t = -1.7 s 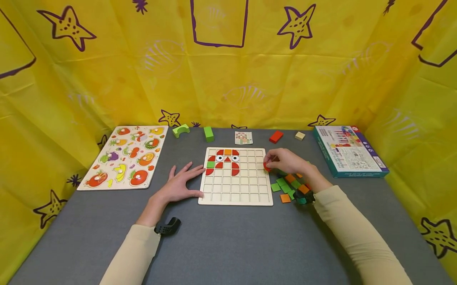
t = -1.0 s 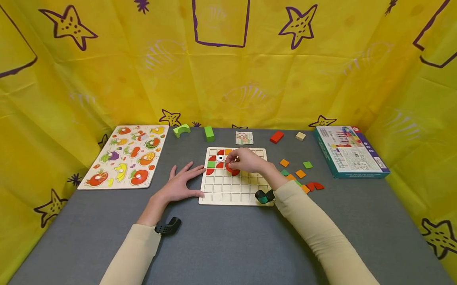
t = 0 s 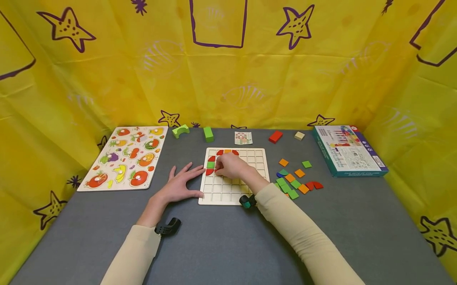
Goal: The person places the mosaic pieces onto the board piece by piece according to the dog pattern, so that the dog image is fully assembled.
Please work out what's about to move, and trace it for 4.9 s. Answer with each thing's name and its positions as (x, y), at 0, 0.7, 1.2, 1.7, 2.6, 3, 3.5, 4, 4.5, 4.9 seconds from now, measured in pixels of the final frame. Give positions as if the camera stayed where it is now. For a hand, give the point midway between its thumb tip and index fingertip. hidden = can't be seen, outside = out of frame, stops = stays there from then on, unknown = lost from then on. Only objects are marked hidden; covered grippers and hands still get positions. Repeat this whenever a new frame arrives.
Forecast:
orange square tile: (283, 162) (283, 162) (284, 162) (284, 162) (250, 160) (228, 166) (227, 171) stops
right hand: (213, 173) (220, 169) (252, 160) (279, 161) (245, 160) (223, 166) (222, 172) (237, 165) (268, 171) (278, 184)

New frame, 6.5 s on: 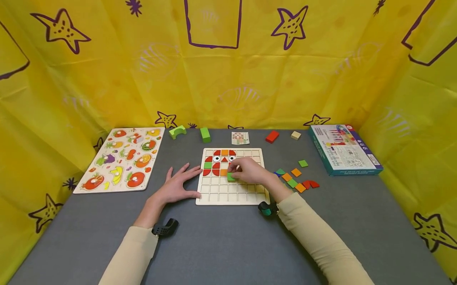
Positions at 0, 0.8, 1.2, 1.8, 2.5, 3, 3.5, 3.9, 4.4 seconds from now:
light green square tile: (272, 186) (272, 186) (272, 186) (271, 185) (264, 182) (231, 185) (223, 188) stops
right hand: (227, 176) (219, 180) (235, 175) (267, 186) (262, 182) (227, 184) (219, 188) (231, 183) (268, 183)

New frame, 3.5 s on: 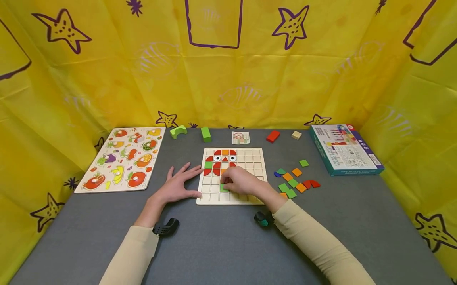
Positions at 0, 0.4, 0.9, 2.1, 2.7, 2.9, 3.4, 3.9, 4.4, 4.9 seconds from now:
light green square tile: (283, 188) (283, 188) (283, 188) (248, 186) (224, 196) stops
right hand: (219, 188) (231, 183) (269, 183) (245, 185) (219, 196) (219, 197) (240, 188) (267, 187) (277, 198) (275, 191)

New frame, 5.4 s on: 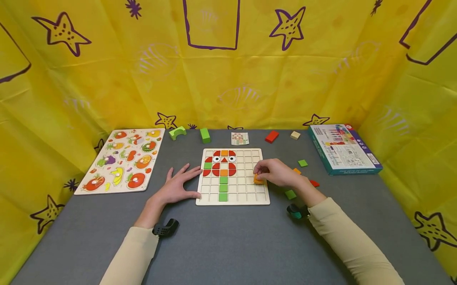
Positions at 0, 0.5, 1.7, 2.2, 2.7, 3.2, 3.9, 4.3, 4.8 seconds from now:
orange square tile: (258, 180) (236, 179) stops
orange square tile: (287, 176) (287, 176) (287, 176) (287, 176) (286, 177) (276, 173) (236, 184) (232, 189) (232, 188)
right hand: (253, 178) (231, 178) (252, 173) (280, 175) (282, 178) (273, 172) (231, 183) (226, 188) (232, 183)

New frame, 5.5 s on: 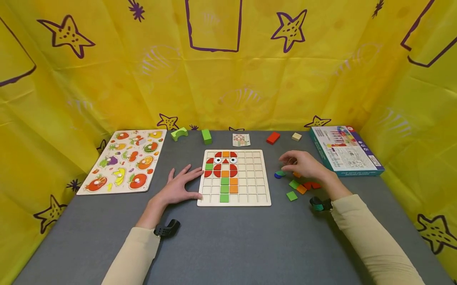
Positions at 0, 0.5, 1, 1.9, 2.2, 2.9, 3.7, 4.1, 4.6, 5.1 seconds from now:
orange square tile: (297, 174) (297, 174) (296, 173) (262, 172) (246, 177) (243, 181) stops
orange square tile: (301, 189) (301, 189) (301, 189) (301, 189) (301, 189) (301, 189) (301, 189) (301, 188) (298, 185) (260, 180)
right hand: (279, 166) (293, 171) (295, 175) (260, 171) (243, 176) (243, 177) (291, 179) (298, 189) (294, 184) (257, 180)

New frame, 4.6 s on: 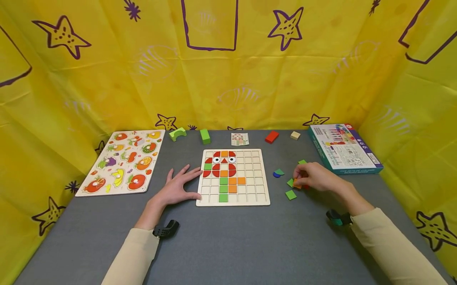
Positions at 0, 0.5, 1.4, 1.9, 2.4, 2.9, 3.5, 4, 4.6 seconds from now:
orange square tile: (297, 184) (259, 180) (242, 188) stops
teal quarter-circle tile: (279, 171) (279, 171) (279, 171) (279, 171) (279, 171) (267, 170) (251, 180) stops
right hand: (292, 183) (255, 180) (239, 187) (269, 170) (278, 173) (264, 168) (246, 179) (243, 180) (252, 175)

